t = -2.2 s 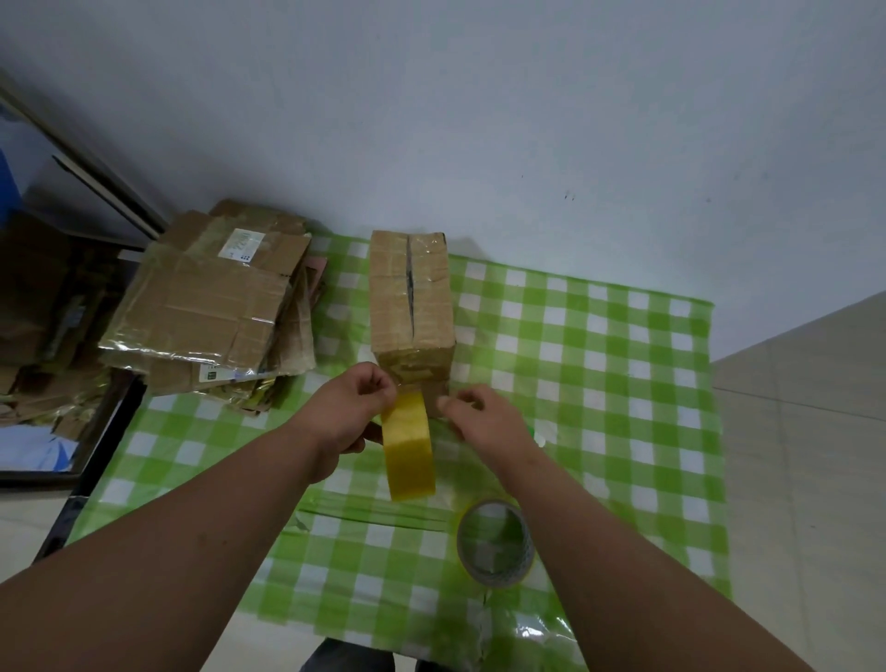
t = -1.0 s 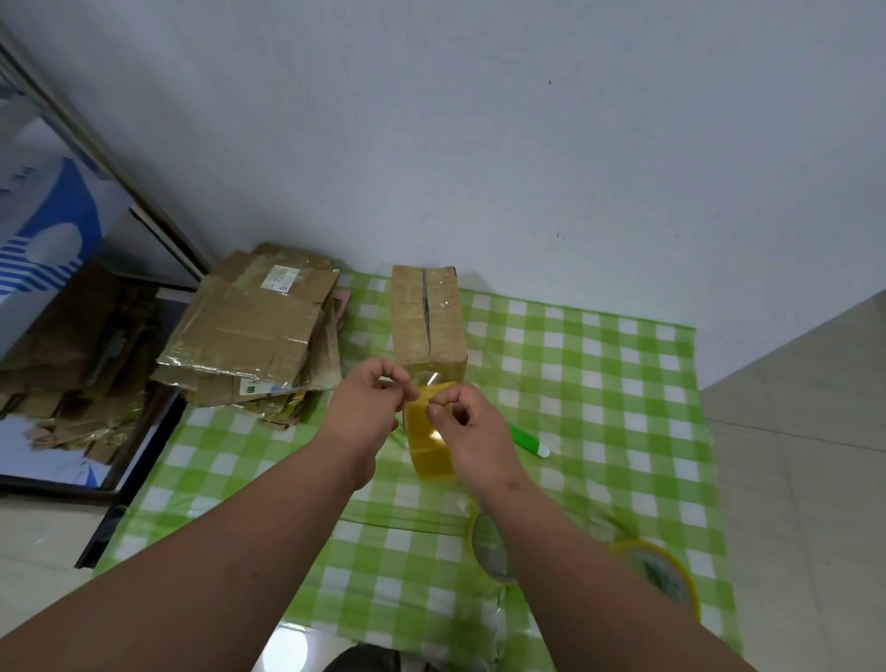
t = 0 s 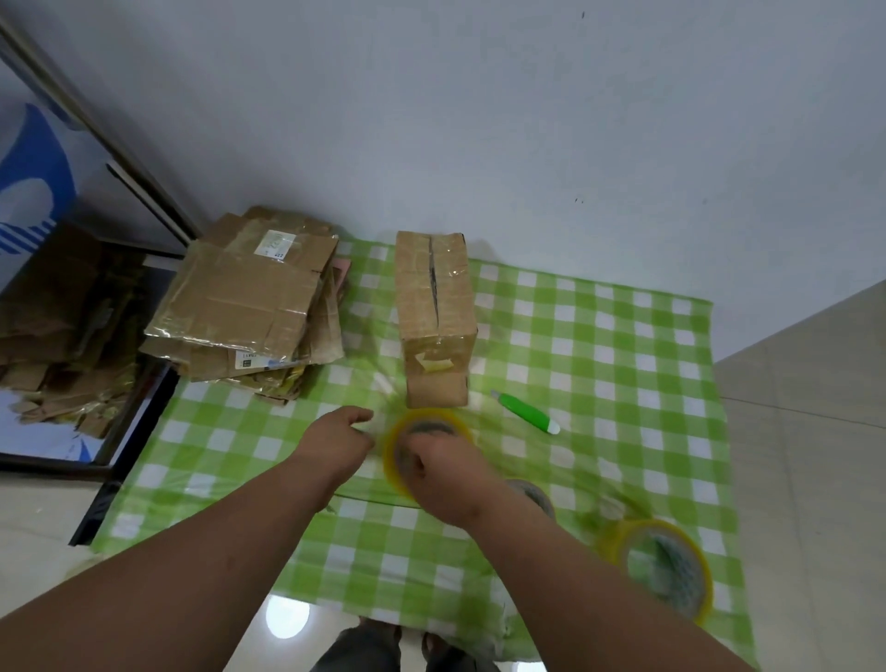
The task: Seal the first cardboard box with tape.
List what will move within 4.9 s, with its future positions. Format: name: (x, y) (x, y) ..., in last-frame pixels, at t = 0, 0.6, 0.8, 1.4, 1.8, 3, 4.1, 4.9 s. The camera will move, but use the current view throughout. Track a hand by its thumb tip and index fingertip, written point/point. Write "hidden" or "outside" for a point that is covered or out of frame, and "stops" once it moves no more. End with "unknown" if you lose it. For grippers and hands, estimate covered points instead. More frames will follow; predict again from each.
small brown cardboard box: (435, 308) (428, 303) (429, 301) (429, 290) (423, 322) (444, 332) stops
thick yellow tape roll: (426, 452) (428, 455) (428, 455) (428, 455) (428, 455) (428, 439) (431, 414) (506, 436)
left hand: (368, 434)/(375, 413) (429, 345)/(418, 300) (424, 351)/(416, 302) (428, 344)/(421, 291) (409, 350)/(429, 293) (343, 410)/(365, 378) (377, 341)/(382, 351) (469, 295)/(483, 290)
right hand: (406, 466)/(399, 454) (437, 336)/(447, 303) (442, 344)/(449, 310) (472, 321)/(475, 292) (471, 324)/(481, 295) (427, 467)/(421, 447) (427, 419)/(452, 429) (499, 417)/(501, 422)

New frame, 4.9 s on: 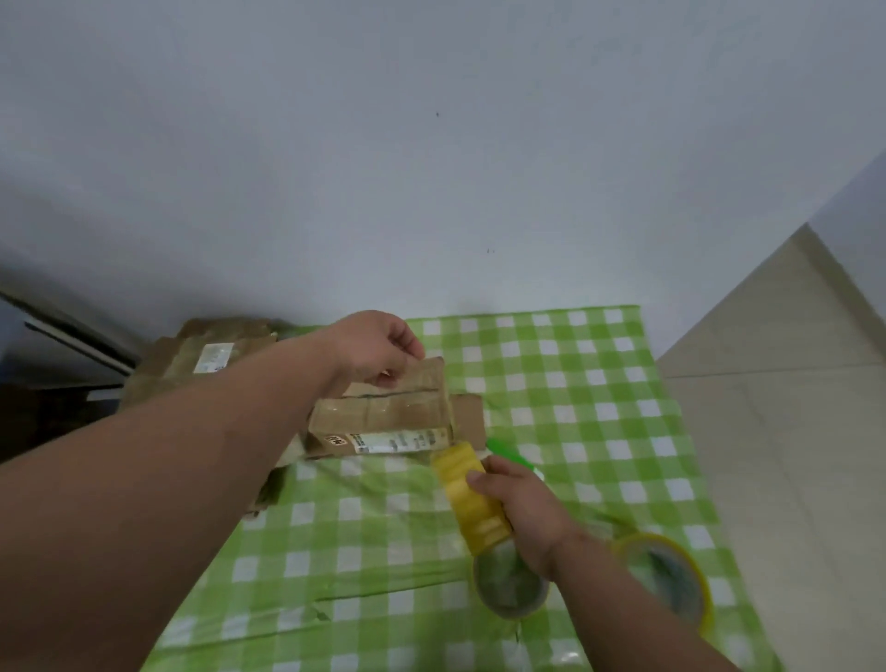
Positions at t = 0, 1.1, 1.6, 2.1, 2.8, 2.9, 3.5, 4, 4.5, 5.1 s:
thick yellow tape roll: (471, 496) (465, 461) (460, 474) (450, 474) (452, 478) (454, 484) (448, 487) stops
left hand: (405, 367)/(416, 360) (427, 408)/(421, 405) (420, 344)/(418, 351) (432, 348)/(429, 353) (430, 347)/(433, 355) (428, 348)/(432, 352) (425, 352)/(437, 363) (449, 411)/(439, 361) (426, 387)/(429, 360) (434, 430)/(428, 358)
right hand: (458, 481)/(463, 483) (495, 476)/(491, 470) (464, 465)/(461, 473) (460, 469)/(449, 465) (458, 442)/(453, 460) (462, 442)/(457, 460) (455, 462)/(467, 475) (453, 462)/(458, 472) (444, 475)/(450, 476) (447, 476)/(445, 475)

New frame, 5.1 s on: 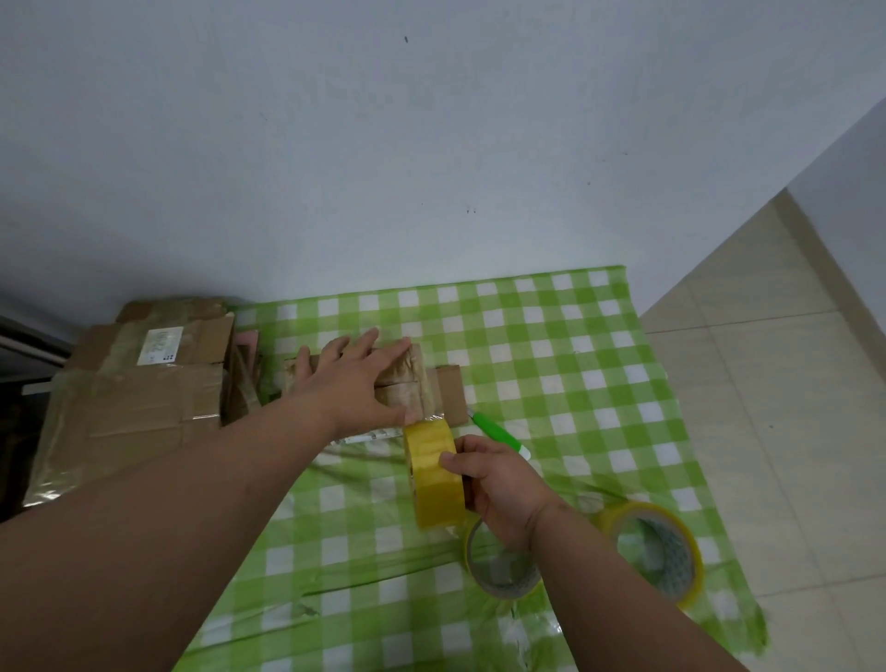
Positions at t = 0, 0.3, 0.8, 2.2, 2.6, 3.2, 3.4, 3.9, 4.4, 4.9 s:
small brown cardboard box: (360, 396) (360, 398) (377, 357) (372, 344) stops
thick yellow tape roll: (435, 474) (432, 478) (376, 457) (357, 470) (362, 458) stops
green utility knife: (500, 434) (500, 434) (500, 434) hidden hidden (490, 440) (490, 409) (412, 423) (401, 409) (417, 408)
left hand: (419, 414)/(408, 335) (374, 447)/(385, 348) (335, 380)/(403, 325) (388, 412)/(382, 392) (377, 436)/(376, 381) (377, 429)/(378, 383) (375, 426)/(380, 394) stops
right hand: (436, 463)/(434, 463) (433, 469)/(428, 464) (392, 462)/(371, 449) (413, 372)/(415, 336) (438, 372)/(427, 339) (521, 445)/(513, 435) (505, 425)/(509, 418) (416, 424)/(420, 414) (414, 409)/(412, 406) (421, 410)/(416, 396)

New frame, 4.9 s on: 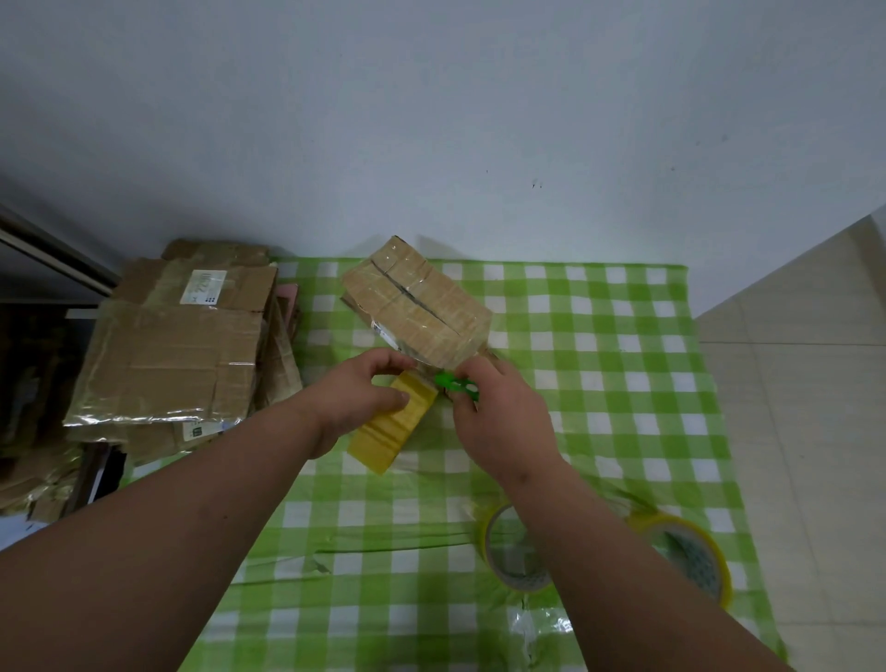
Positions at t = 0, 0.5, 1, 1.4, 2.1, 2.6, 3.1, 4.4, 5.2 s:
thick yellow tape roll: (392, 423) (390, 428) (397, 438) (392, 434) (381, 437) (359, 443) (372, 438) (390, 442) (385, 439)
green utility knife: (457, 385) (439, 388) (433, 387) hidden hidden hidden (518, 418) stops
left hand: (408, 397)/(417, 364) (407, 397)/(413, 368) (403, 407)/(420, 384) (408, 383)/(411, 380) (413, 382)/(408, 381) (395, 384)/(392, 385) (434, 382)/(408, 385) (430, 385)/(422, 377) (425, 383)/(415, 387)
right hand: (459, 388)/(455, 373) (457, 397)/(439, 391) (455, 408)/(438, 385) (455, 400)/(439, 386) (459, 362)/(471, 316) (422, 366)/(449, 320) (471, 346)/(454, 319) (494, 335)/(484, 332) (484, 334)/(490, 336)

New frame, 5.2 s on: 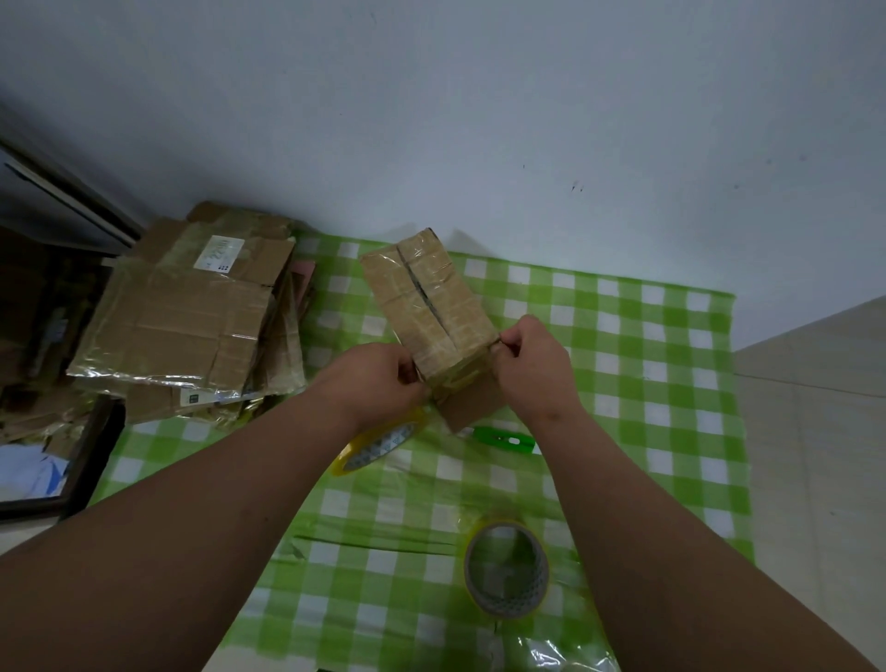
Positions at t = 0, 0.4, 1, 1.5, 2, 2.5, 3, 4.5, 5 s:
small brown cardboard box: (432, 314) (430, 312) (420, 308) (429, 330) (444, 365) (436, 363) (416, 362) (396, 367) (396, 367)
thick yellow tape roll: (377, 436) (386, 452) (350, 459) (293, 424) (316, 458) (328, 494) (292, 492) (410, 428) (436, 440)
left hand: (427, 384)/(416, 386) (452, 400)/(427, 396) (405, 399)/(379, 398) (311, 349)/(310, 355) (356, 388)/(347, 396) (374, 423)/(365, 428) (335, 422)/(322, 413) (289, 294)/(266, 298) (296, 348)/(319, 337)
right hand: (497, 341)/(503, 344) (443, 338)/(490, 342) (406, 358)/(466, 308) (472, 360)/(473, 267) (478, 358)/(487, 342) (477, 369)/(469, 305) (440, 391)/(448, 346) (393, 407)/(435, 446) (410, 419)/(464, 448)

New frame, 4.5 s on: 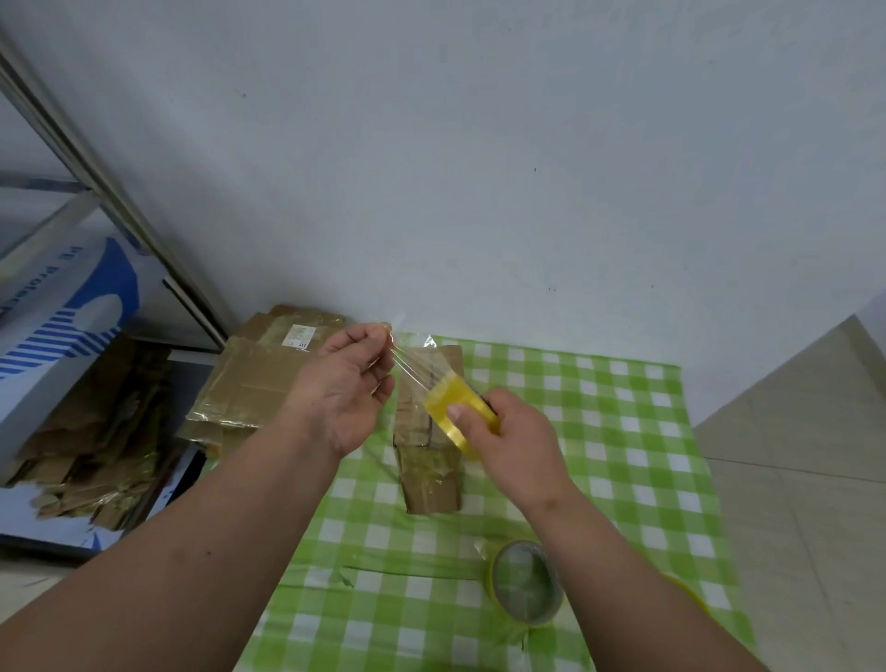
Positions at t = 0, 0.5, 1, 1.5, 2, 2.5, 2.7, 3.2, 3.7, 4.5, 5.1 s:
thick yellow tape roll: (462, 414) (478, 424) (486, 434) (504, 443) (516, 434) (528, 435) (530, 447) (521, 446) (509, 453) (491, 444) (482, 449)
left hand: (391, 336)/(385, 334) (393, 367)/(399, 368) (395, 389)/(384, 386) (402, 403)/(398, 396) (387, 395)/(380, 392) (370, 415)/(364, 413) (373, 419)/(367, 418) (368, 434)/(365, 429) (388, 437)/(385, 442) (395, 446)/(399, 438) (408, 454)/(398, 428)
right hand: (452, 401)/(478, 427) (462, 410)/(495, 431) (468, 420)/(495, 435) (493, 442)/(500, 440) (508, 411)/(523, 422) (509, 400)/(521, 422) (500, 405)/(521, 432) (489, 409)/(517, 431) (486, 422)/(507, 440) (467, 448)/(469, 436) (461, 455)/(473, 447)

